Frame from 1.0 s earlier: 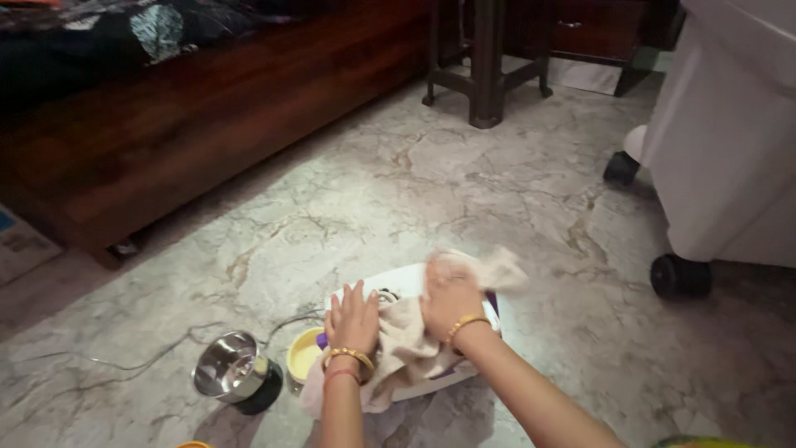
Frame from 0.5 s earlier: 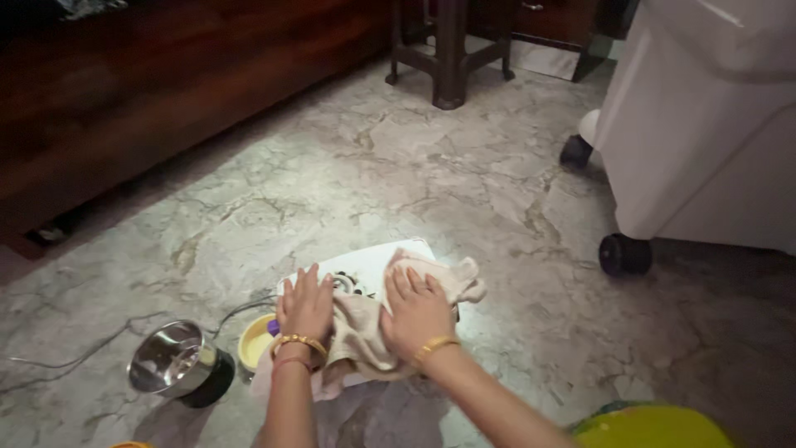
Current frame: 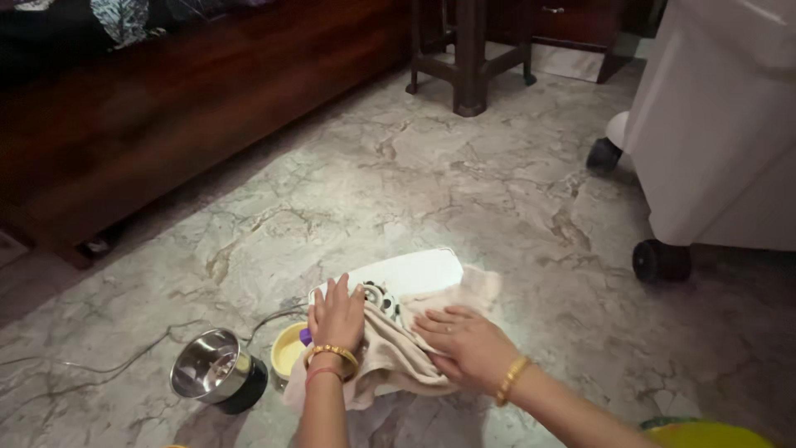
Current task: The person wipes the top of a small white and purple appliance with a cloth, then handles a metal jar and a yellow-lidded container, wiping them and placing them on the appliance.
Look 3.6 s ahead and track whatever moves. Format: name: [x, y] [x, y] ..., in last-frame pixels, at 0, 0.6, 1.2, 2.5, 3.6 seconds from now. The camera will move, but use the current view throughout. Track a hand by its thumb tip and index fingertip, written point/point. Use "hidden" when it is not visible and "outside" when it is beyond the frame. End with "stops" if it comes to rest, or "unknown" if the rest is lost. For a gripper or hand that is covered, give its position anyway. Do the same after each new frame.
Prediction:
beige cloth: [396, 348] [394, 343] [322, 328] [275, 377] outside
left hand: [361, 291]/[344, 276] [363, 292]/[343, 275] [287, 295]/[265, 266] [266, 329]/[253, 301] outside
right hand: [433, 356]/[419, 324] [421, 364]/[398, 333] [387, 285]/[382, 274] [307, 369]/[307, 288] outside

